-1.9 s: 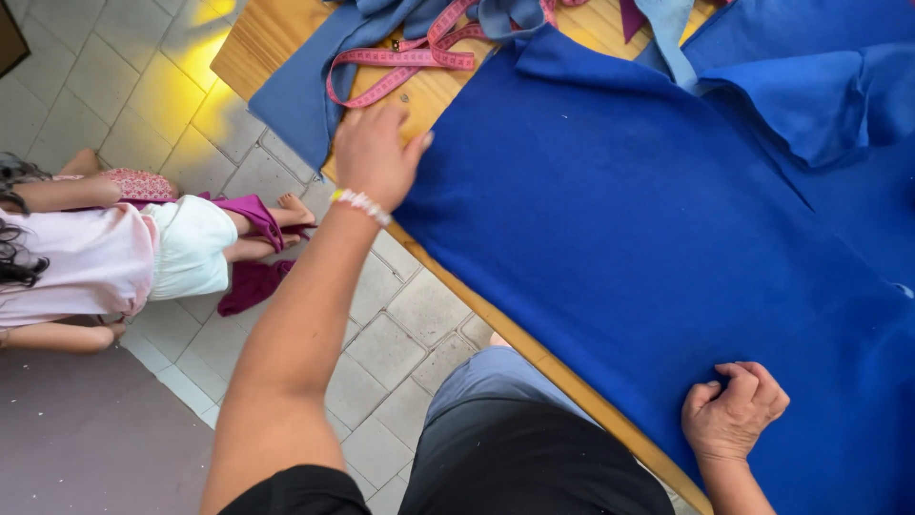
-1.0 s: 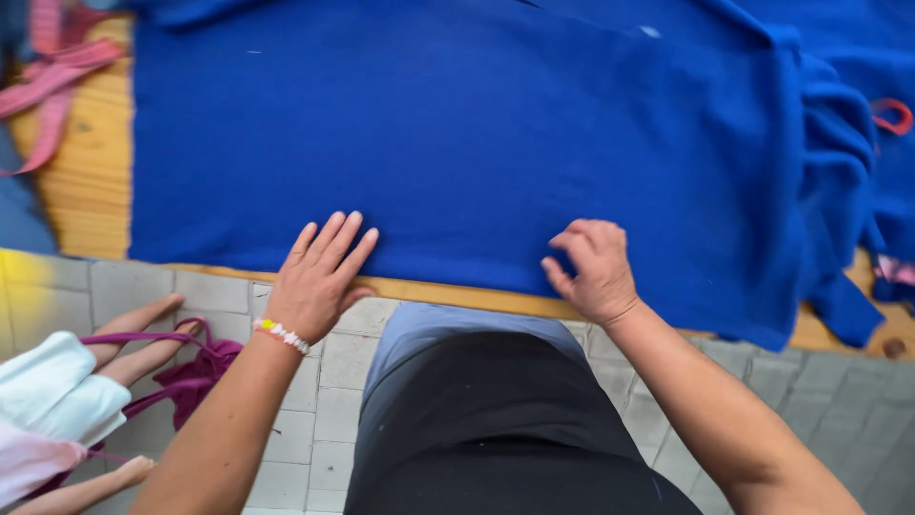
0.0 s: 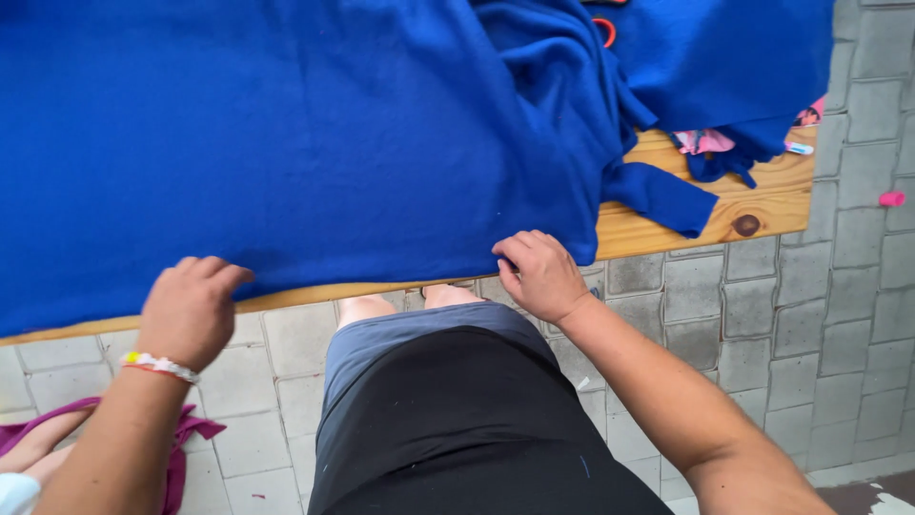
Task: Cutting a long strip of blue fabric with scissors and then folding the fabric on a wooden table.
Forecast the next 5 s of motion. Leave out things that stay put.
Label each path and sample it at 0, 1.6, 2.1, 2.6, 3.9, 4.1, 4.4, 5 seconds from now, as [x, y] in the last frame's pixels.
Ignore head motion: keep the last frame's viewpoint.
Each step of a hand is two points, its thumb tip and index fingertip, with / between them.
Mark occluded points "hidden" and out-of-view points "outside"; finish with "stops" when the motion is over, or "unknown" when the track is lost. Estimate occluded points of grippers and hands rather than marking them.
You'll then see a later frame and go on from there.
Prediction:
long blue fabric strip: [661, 197] hidden [694, 325] [481, 278] [386, 221] [383, 226] [382, 239] [383, 230]
left hand: [215, 297]/[250, 278] [573, 274]/[624, 210] [560, 169]/[601, 188] [490, 250]/[496, 255] [176, 211]/[184, 197] [307, 180]/[313, 172] [376, 211]/[374, 203] [397, 210]/[386, 215]

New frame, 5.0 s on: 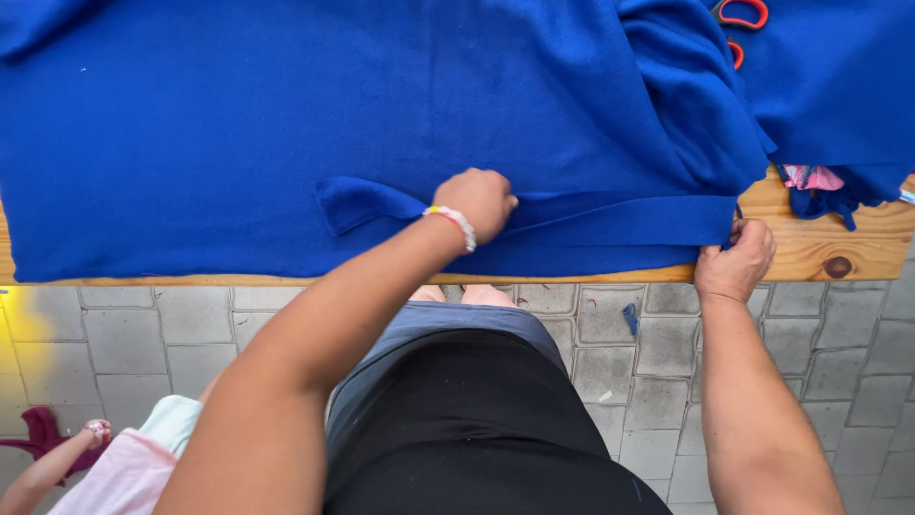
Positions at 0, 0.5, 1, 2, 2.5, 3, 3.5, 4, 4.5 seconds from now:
large blue fabric sheet: [379, 122] [379, 122] [379, 122] [379, 122] [379, 122] [382, 94] [409, 116] [415, 111] [437, 103]
long blue fabric strip: [493, 219] [307, 207] [292, 230] [349, 224] [428, 207] [428, 207] [428, 207] [451, 210] [496, 194]
left hand: [513, 201]/[497, 205] outside outside [28, 187]/[19, 184] [518, 119]/[541, 113] [715, 73]/[714, 84] [752, 124]/[830, 38] [652, 207]/[652, 194] [711, 215]/[709, 188]
right hand: [719, 244]/[735, 233] [716, 246]/[734, 232] [720, 251]/[735, 233] [732, 253]/[746, 235] [728, 249]/[738, 234] [712, 252]/[724, 233] [722, 264]/[735, 249] [710, 244]/[724, 233] [724, 248]/[743, 241]

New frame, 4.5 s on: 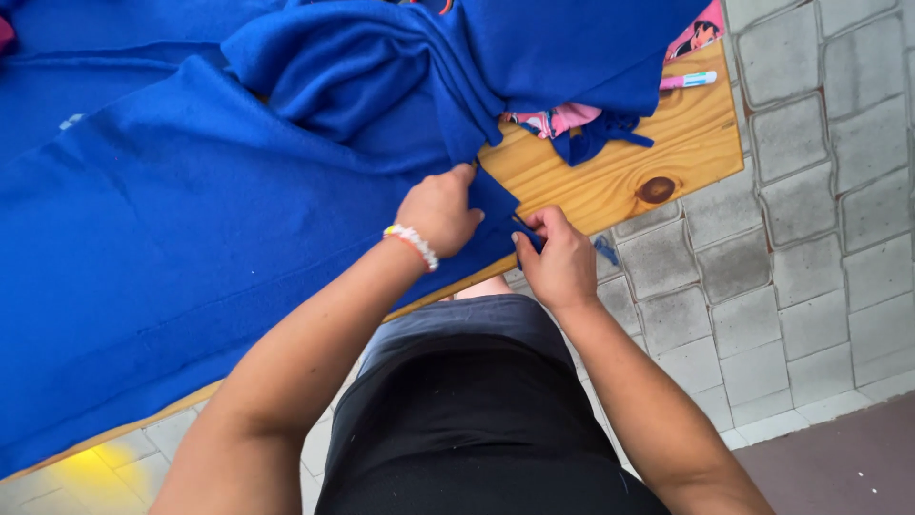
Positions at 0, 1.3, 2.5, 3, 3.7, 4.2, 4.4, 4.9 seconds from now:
long blue fabric strip: [200, 329] [200, 327] [195, 342] [190, 338] [190, 338] [182, 338] [166, 363] [226, 338]
left hand: [477, 215]/[471, 183] [452, 218]/[449, 173] [317, 287]/[313, 281] [429, 248]/[440, 216] [475, 252]/[492, 162] [323, 266]/[304, 227] [258, 308]/[233, 282] [218, 340]/[199, 340]
right hand: [517, 236]/[531, 222] [524, 215]/[508, 200] [481, 218]/[487, 203] [488, 212]/[493, 193] [540, 196]/[524, 192] [484, 209]/[465, 204] [457, 204]/[447, 189] [455, 209]/[450, 191]

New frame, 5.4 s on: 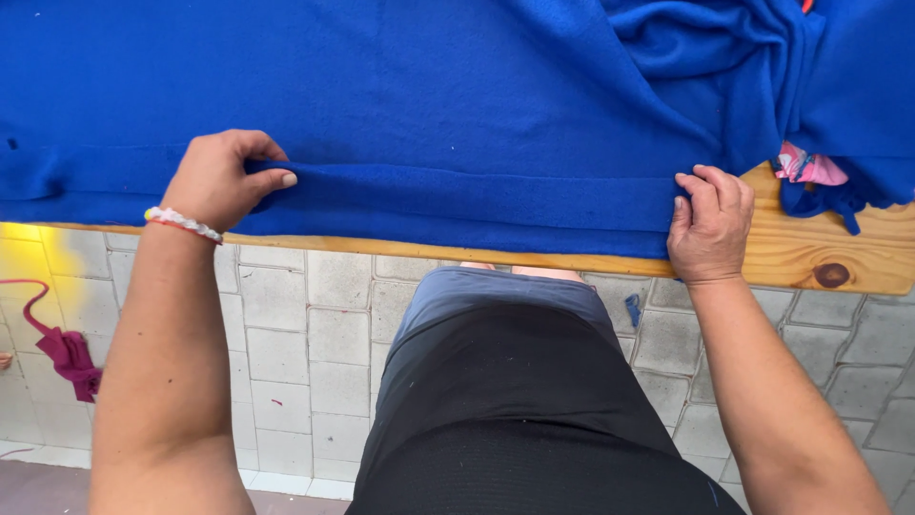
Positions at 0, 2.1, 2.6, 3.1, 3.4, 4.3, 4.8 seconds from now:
long blue fabric strip: [343, 187] [597, 216] stops
black and red scissors: [806, 6] outside outside [848, 217] [813, 222] [774, 219] [764, 218]
left hand: [290, 179]/[282, 165] [747, 257]/[757, 161] [758, 276]/[755, 185] [764, 281]/[742, 247] [763, 276]/[731, 246] [764, 274]/[725, 245] [755, 274]/[728, 246]
right hand: [683, 195]/[680, 176] outside outside [899, 263]/outside [854, 266]/[881, 250] [804, 265]/[837, 249] [795, 261]/[820, 246]

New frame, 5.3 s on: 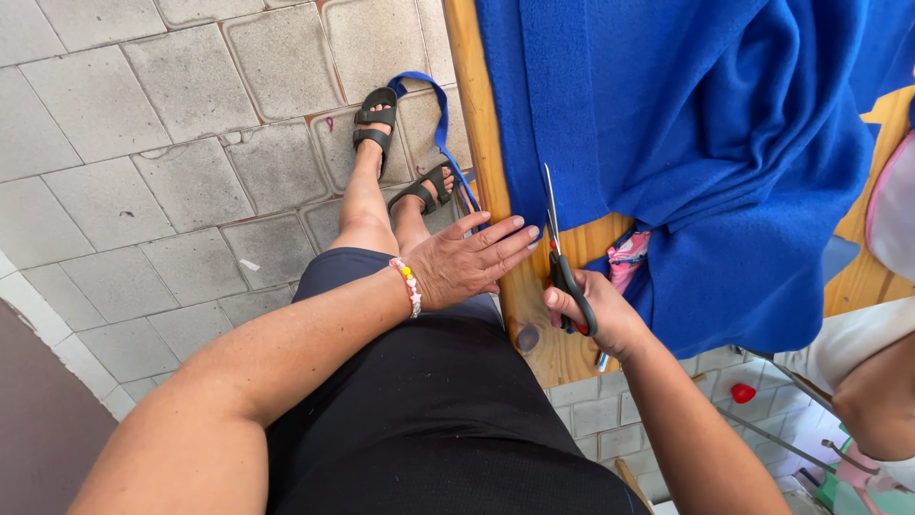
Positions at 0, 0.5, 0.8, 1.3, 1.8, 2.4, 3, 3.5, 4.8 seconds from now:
black and red scissors: [556, 253] [557, 233] [558, 226] [560, 207] [556, 189] [543, 169] [532, 138] [533, 107] [526, 18]
left hand: [505, 287]/[533, 246] [498, 286]/[529, 246] [500, 285]/[531, 246] [503, 285]/[532, 247] [514, 297]/[533, 249] [521, 282]/[520, 266] [512, 267]/[512, 264] [494, 273]/[503, 271] [495, 289]/[520, 278]
right hand: [538, 293]/[558, 313] [534, 273]/[553, 296] [537, 266]/[560, 293] [536, 245]/[556, 274] [532, 230]/[557, 255] [513, 216]/[541, 238] [505, 187]/[538, 213] [501, 151]/[544, 184] [492, 67]/[533, 116]

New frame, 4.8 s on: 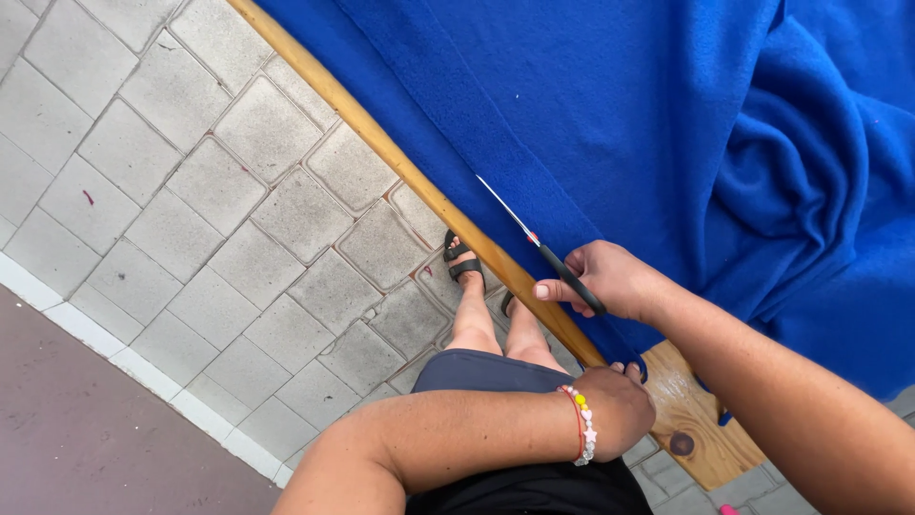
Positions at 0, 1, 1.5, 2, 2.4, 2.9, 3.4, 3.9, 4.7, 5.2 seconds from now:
black and red scissors: [538, 242] [513, 212] [505, 200] [771, 429] [731, 384] [732, 360] [730, 355] [722, 350] [714, 342] [707, 335]
left hand: [623, 425]/[643, 396] [613, 423]/[630, 408] [617, 417]/[627, 407] [640, 394]/[645, 367] [635, 410]/[681, 330] [648, 419]/[690, 351] stops
right hand: [530, 290]/[580, 304] [508, 260]/[553, 274] [502, 251]/[546, 269] [774, 485]/[809, 502] [730, 438]/[753, 438] [739, 418]/[767, 418] [743, 410]/[777, 411] [727, 408]/[759, 406] [714, 392]/[750, 395] [706, 388]/[740, 390]

